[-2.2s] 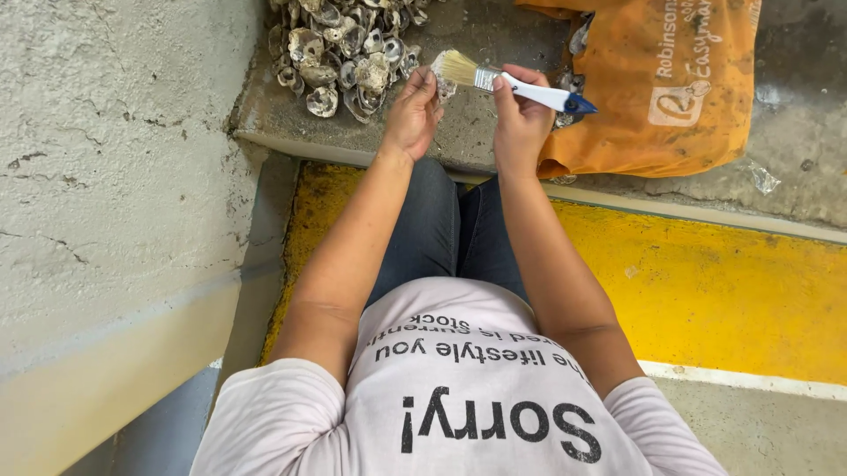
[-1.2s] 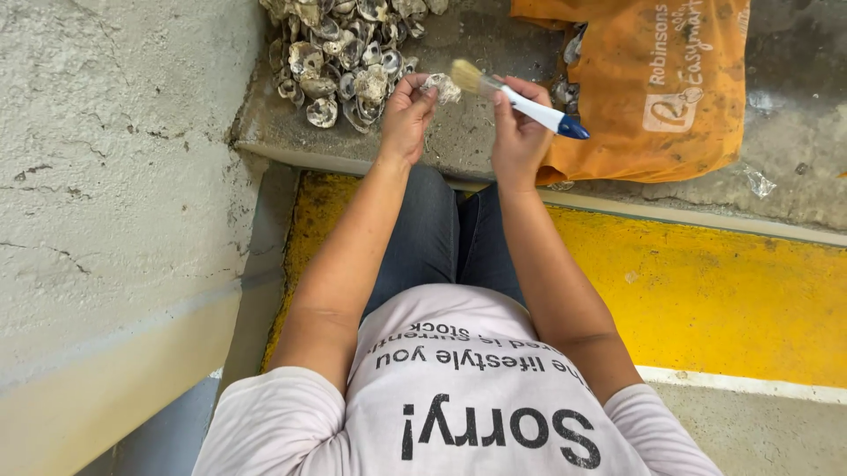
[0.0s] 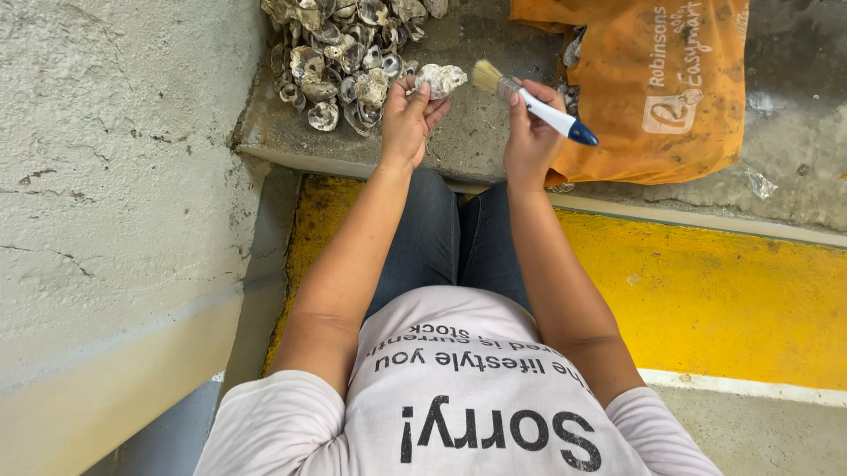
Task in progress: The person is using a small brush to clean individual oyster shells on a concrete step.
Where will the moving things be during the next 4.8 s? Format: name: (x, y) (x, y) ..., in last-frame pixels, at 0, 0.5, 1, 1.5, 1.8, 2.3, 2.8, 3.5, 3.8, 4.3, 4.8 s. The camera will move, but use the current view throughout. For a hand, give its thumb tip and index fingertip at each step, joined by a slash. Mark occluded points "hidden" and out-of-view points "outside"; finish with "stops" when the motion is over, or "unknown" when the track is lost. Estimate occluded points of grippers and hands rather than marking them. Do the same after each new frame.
white paintbrush with blue tip: (533, 104) (504, 114) (531, 100) (516, 99) (518, 103) (533, 107) (516, 104) (513, 102) (515, 111) (521, 108) (500, 174)
oyster shell: (439, 81) (445, 86) (447, 89) (445, 88) (445, 89) (447, 85) (451, 91) (449, 95) (443, 87) (447, 96) hidden
left hand: (426, 84)/(425, 83) (419, 84)/(434, 87) (439, 97)/(434, 88) (444, 95)/(439, 89) (441, 96)/(434, 88) (424, 83)/(430, 89) (462, 104)/(454, 84) (456, 108)/(452, 85) (447, 103)/(443, 79) (450, 110)/(448, 84) (342, 39)/(337, 31)
right hand: (514, 90)/(520, 83) (477, 112)/(484, 102) (512, 90)/(521, 82) (490, 96)/(497, 88) (500, 96)/(508, 88) (512, 98)/(522, 88) (499, 99)/(508, 88) (498, 95)/(507, 87) (497, 103)/(506, 94) (498, 98)/(504, 87) (493, 162)/(496, 156)

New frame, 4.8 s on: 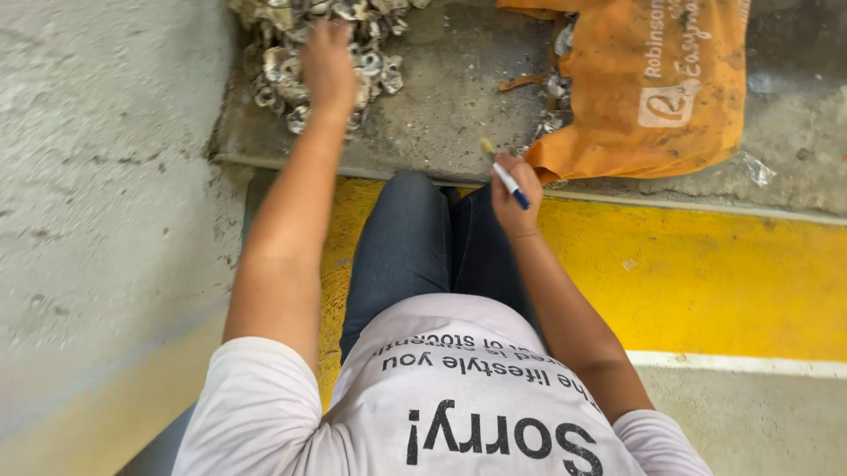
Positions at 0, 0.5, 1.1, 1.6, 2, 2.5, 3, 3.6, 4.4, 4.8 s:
white paintbrush with blue tip: (506, 177) (467, 189) (446, 173) (519, 104) (493, 112) (498, 110) (500, 122) (512, 130) (526, 111) (532, 121)
cupped white oyster shell: hidden (521, 32) (480, 28) (427, 66) (422, 86) (425, 81) (447, 88) (449, 90) stops
left hand: (345, 36)/(341, 26) (428, 38)/(438, 41) (481, 49)/(473, 47) (431, 79)/(431, 53) (423, 89)/(424, 77) (430, 93)/(424, 67) (458, 101)/(457, 77) (458, 97)/(455, 61) (457, 109)/(458, 65) (455, 106)/(454, 66)
right hand: (499, 165)/(501, 159) (452, 180)/(456, 174) (435, 164)/(436, 154) (498, 97)/(506, 82) (475, 104)/(484, 92) (471, 102)/(478, 91) (486, 113)/(497, 104) (488, 121)/(500, 112) (502, 107)/(513, 98) (508, 108)/(515, 100)

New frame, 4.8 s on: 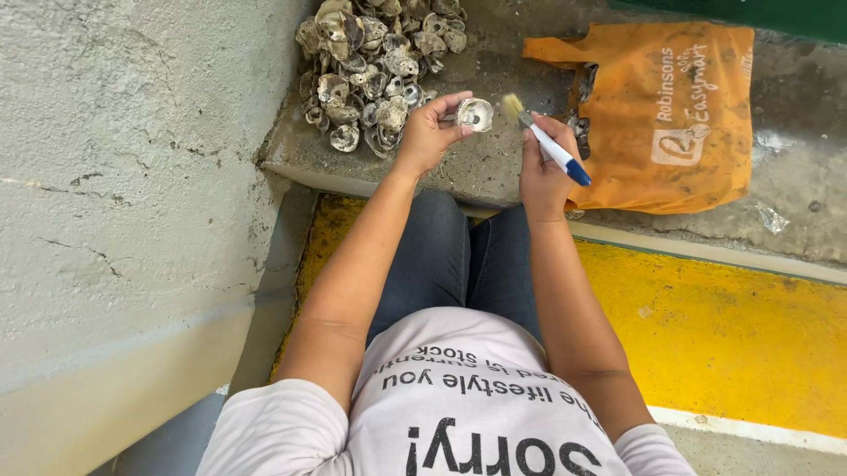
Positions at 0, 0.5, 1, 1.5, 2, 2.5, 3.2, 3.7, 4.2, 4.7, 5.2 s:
white paintbrush with blue tip: (547, 141) (520, 152) (548, 97) (521, 82) (536, 106) (544, 116) (544, 115) (519, 134) (512, 139) (534, 131) (496, 136)
cupped white oyster shell: (474, 115) (482, 119) (491, 115) (475, 94) (477, 81) (475, 89) (474, 87) (474, 99) (472, 101) (463, 105) (464, 92)
left hand: (472, 130)/(471, 93) (475, 133)/(476, 98) (477, 126)/(484, 108) (465, 106)/(469, 89) (473, 102)/(466, 69) (473, 107)/(465, 75) (472, 106)/(463, 72) (467, 114)/(465, 81) (464, 124)/(465, 95) (458, 124)/(452, 95) (459, 115)/(450, 87)
right hand: (524, 130)/(531, 122) (500, 140)/(509, 133) (531, 92)/(540, 89) (498, 85)/(508, 75) (517, 92)/(526, 86) (514, 107)/(523, 98) (513, 105)/(524, 98) (503, 119)/(515, 110) (491, 131)/(497, 121) (513, 119)/(522, 110) (477, 126)/(485, 115)

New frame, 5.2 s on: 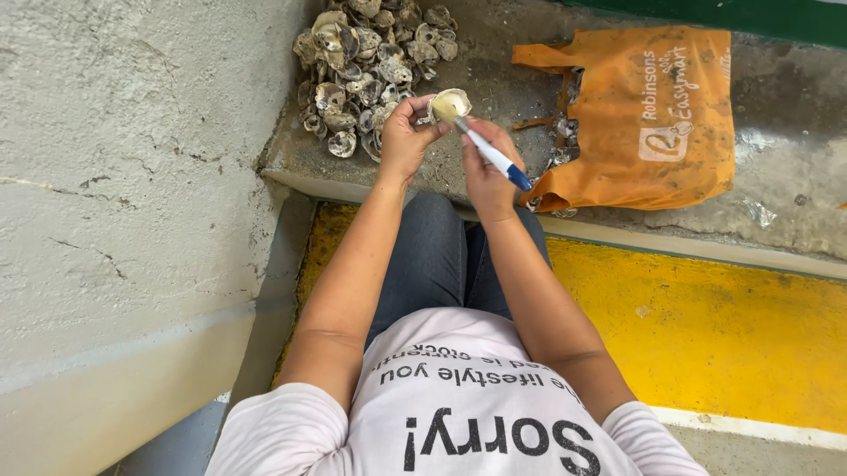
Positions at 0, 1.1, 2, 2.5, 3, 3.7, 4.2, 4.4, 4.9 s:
white paintbrush with blue tip: (482, 145) (526, 135) (518, 139) (518, 130) (496, 137) (515, 127) (493, 141) (501, 142) (508, 138)
left hand: (447, 127)/(438, 100) (449, 121)/(433, 70) (445, 116)/(438, 85) (448, 135)/(443, 95) (448, 129)/(436, 80) (448, 133)/(440, 85) (446, 135)/(435, 80) (447, 134)/(432, 81) (449, 136)/(445, 99)
right hand: (463, 136)/(471, 125) (510, 124)/(517, 114) (493, 133)/(501, 121) (501, 117)/(510, 107) (474, 133)/(481, 124) (492, 124)/(496, 116) (474, 135)/(479, 124) (476, 137)/(479, 128) (491, 129)/(499, 119)

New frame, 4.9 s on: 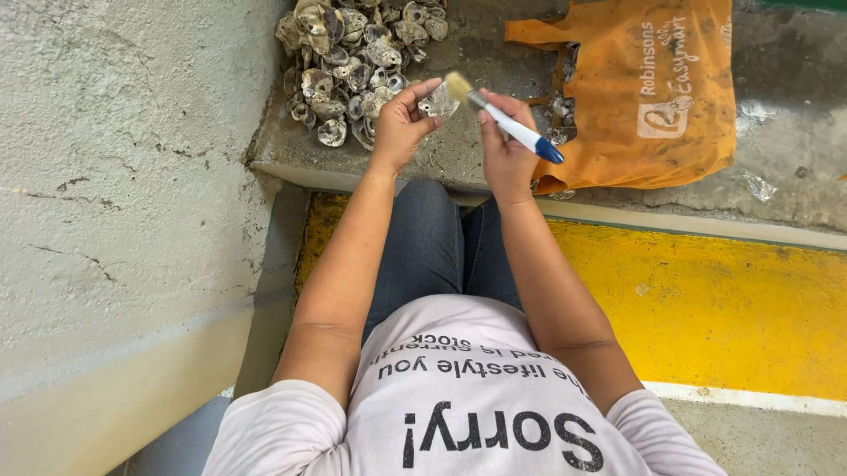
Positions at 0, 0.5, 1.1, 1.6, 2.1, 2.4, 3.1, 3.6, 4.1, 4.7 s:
white paintbrush with blue tip: (504, 119) (516, 119) (475, 140) (519, 121) (511, 121) (509, 120) (505, 113) (532, 101) (527, 104) (491, 113)
cupped white oyster shell: (439, 100) (438, 91) (434, 91) (440, 106) (442, 109) (443, 111) (446, 106) (444, 104) (441, 86) (448, 83)
left hand: (443, 119)/(438, 80) (429, 100)/(431, 76) (419, 91)/(426, 91) (427, 99)/(431, 91) (429, 102)/(434, 95) (432, 104)/(437, 99) (449, 125)/(435, 66) (449, 126)/(446, 82) (447, 110)/(438, 71) (449, 105)/(425, 37)
right hand: (486, 111)/(494, 100) (493, 113)/(500, 104) (454, 135)/(456, 123) (489, 116)/(496, 105) (481, 125)/(484, 115) (482, 122)/(486, 111) (477, 114)/(481, 102) (516, 92)/(524, 83) (508, 96)/(514, 90) (469, 110)/(474, 98)

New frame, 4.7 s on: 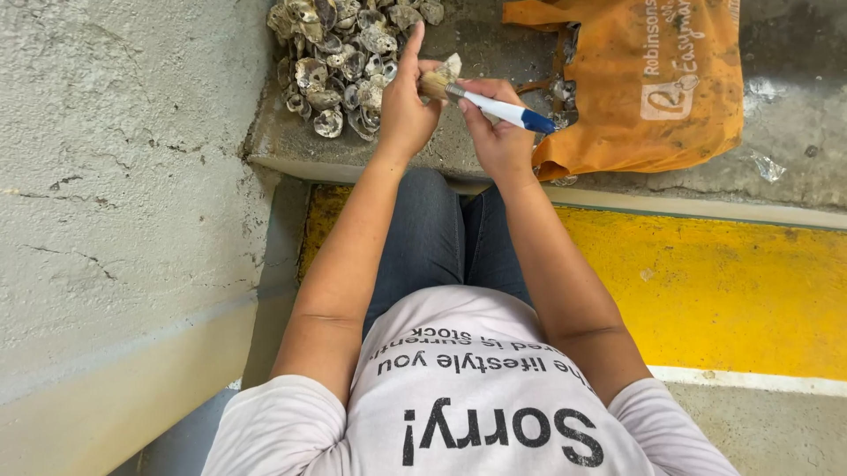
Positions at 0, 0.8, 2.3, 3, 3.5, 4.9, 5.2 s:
white paintbrush with blue tip: (487, 104) (509, 105) (524, 108) (488, 121) (512, 110) (490, 114) (522, 107)
cupped white oyster shell: (443, 74) (439, 81) (435, 83) (436, 84) (438, 106) stops
left hand: (445, 96)/(418, 26) (440, 97)/(417, 26) (425, 81)/(433, 72) (421, 86)/(429, 79) (427, 100)/(437, 81) (449, 124)/(416, 53) (446, 127)/(431, 69)
right hand: (465, 101)/(469, 89) (480, 96)/(485, 86) (503, 97)/(512, 85) (460, 121)/(466, 116) (488, 104)/(492, 97) (471, 112)/(476, 101) (502, 98)/(507, 92)

